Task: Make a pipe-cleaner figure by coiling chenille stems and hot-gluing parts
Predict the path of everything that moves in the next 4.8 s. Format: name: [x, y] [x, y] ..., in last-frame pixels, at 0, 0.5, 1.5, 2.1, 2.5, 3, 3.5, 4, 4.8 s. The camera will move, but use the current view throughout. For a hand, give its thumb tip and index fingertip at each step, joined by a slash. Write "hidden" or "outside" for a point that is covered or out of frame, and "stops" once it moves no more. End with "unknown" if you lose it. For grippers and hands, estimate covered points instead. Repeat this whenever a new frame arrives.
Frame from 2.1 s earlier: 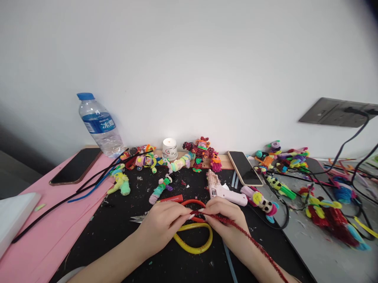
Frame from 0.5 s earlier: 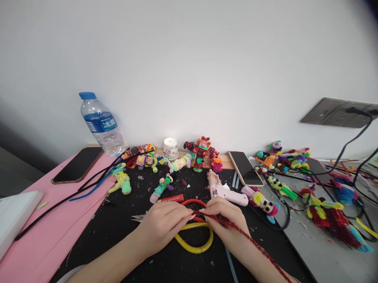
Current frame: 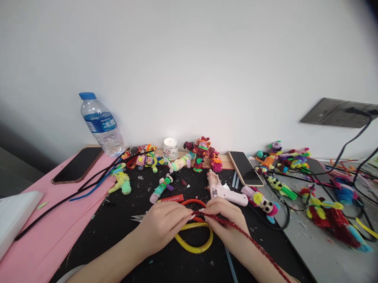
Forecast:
dark red glittery pipe cleaner: [241, 231] [237, 228] [238, 228] [238, 229] [240, 232] [242, 232] [242, 230] [242, 231] [244, 219]
left hand: [188, 216]/[194, 216] [188, 215]/[194, 212] [188, 217]/[194, 210] [187, 216]/[194, 214] [188, 216]/[194, 214] [187, 218]/[194, 215] [187, 217]/[195, 217] [187, 215]/[195, 215] [184, 197]/[184, 202]
right hand: [204, 214]/[203, 218] [208, 215]/[202, 218] [206, 214]/[201, 218] [204, 215]/[199, 217] [203, 218]/[198, 216] [204, 216]/[199, 217] [203, 215]/[200, 219] [203, 217]/[199, 218] [215, 201]/[209, 198]

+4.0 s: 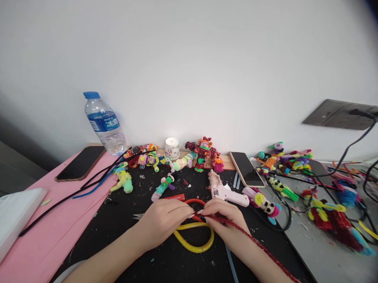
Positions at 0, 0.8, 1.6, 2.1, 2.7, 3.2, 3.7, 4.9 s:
dark red glittery pipe cleaner: [243, 231] [245, 219] [241, 225] [202, 231] [168, 227] [171, 232] [175, 229] [176, 229]
pale pink hot glue gun: [226, 192] [226, 192] [226, 192] [226, 192] [220, 191] [228, 185] [220, 198] [221, 197]
left hand: [189, 215]/[196, 214] [186, 197]/[185, 201] [186, 193]/[184, 211] [192, 200]/[194, 207] [179, 187]/[175, 198] [185, 193]/[178, 205] [185, 193]/[184, 205] [186, 195]/[185, 208]
right hand: [204, 217]/[200, 217] [216, 201]/[210, 198] [218, 204]/[212, 199] [207, 220]/[191, 214] [228, 199]/[223, 184] [224, 196]/[219, 187] [214, 206]/[209, 201] [214, 204]/[212, 209]

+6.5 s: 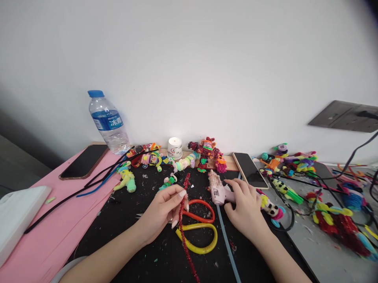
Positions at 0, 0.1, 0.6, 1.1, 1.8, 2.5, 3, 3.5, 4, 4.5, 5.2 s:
dark red glittery pipe cleaner: [181, 228] [186, 228] [193, 229] [214, 229] [235, 226] [238, 220] [241, 210] [238, 208] [239, 214] [234, 211] [236, 221]
left hand: [186, 192]/[185, 202] [186, 192]/[186, 202] [188, 193]/[189, 201] [184, 188]/[188, 194] [184, 190]/[184, 201] [184, 189]/[189, 194] [185, 191]/[189, 193] [184, 190]/[179, 210] [183, 190]/[184, 202] [186, 196]/[185, 207] [191, 202]/[188, 212]
right hand: [232, 200]/[226, 183] [227, 198]/[224, 183] [191, 213]/[195, 221] [203, 213]/[201, 225] [202, 210]/[202, 229] [201, 207]/[203, 230] [204, 201]/[206, 221] [202, 202]/[205, 222] [200, 206]/[203, 225] [202, 207]/[207, 218] [199, 215]/[204, 227]

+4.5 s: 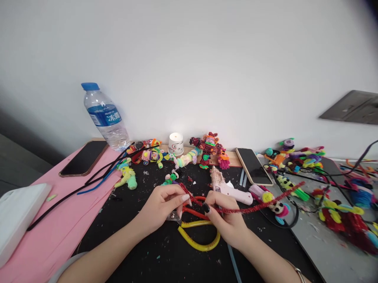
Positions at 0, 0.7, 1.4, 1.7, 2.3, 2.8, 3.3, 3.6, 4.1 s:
dark red glittery pipe cleaner: [239, 211] [241, 222] [222, 206] [221, 210] [212, 212] [210, 214] [209, 215] [210, 215] [217, 204]
left hand: [189, 195]/[188, 205] [194, 201]/[191, 211] [201, 230]/[195, 239] [201, 246]/[198, 257] [199, 261]/[198, 270] [196, 265]/[193, 272] [195, 261]/[190, 266] [194, 259]/[190, 263] [197, 236]/[190, 241]
right hand: [205, 206]/[210, 217] [203, 214]/[207, 226] [206, 209]/[211, 230] [202, 218]/[209, 234] [195, 229]/[203, 243] [195, 232]/[203, 245] [198, 228]/[205, 246] [198, 227]/[206, 246] [201, 209]/[207, 230]

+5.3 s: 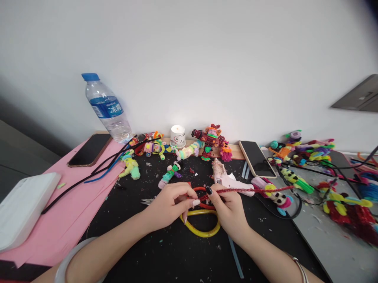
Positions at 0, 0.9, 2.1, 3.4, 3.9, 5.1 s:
dark red glittery pipe cleaner: [236, 190] [236, 191] [235, 190] [229, 188] [229, 186] [239, 192]
left hand: [199, 201]/[195, 206] [200, 202]/[195, 207] [199, 202]/[195, 208] [193, 194]/[194, 200] [192, 193]/[193, 201] [188, 182]/[190, 181]
right hand: [208, 188]/[208, 205] [209, 188]/[210, 204] [208, 188]/[210, 205] [209, 187]/[201, 192] [206, 189]/[201, 189] [208, 191]/[203, 186]

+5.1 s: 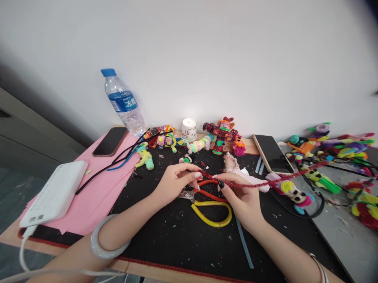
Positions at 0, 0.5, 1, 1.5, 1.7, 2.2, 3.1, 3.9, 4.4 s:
dark red glittery pipe cleaner: [254, 186] [264, 193] [265, 202] [260, 217] [256, 219] [235, 199] [217, 215] [213, 222] [212, 223]
pale pink hot glue gun: [240, 172] [240, 172] [240, 172] [240, 172] [240, 172] [240, 172] [239, 171] [237, 184] [237, 184]
left hand: [200, 174]/[202, 173] [200, 171]/[202, 168] [203, 177]/[203, 169] [203, 176]/[203, 169] [203, 176]/[203, 169] [191, 162]/[192, 154] [195, 166]/[197, 157] [203, 175]/[205, 167] [202, 175]/[205, 167]
right hand: [221, 184]/[216, 179] [218, 184]/[211, 182] [216, 187]/[210, 190] [214, 194]/[204, 191] [215, 195]/[204, 191] [224, 182]/[213, 173] [239, 180]/[236, 173] [231, 191]/[224, 182] [231, 191]/[224, 185]

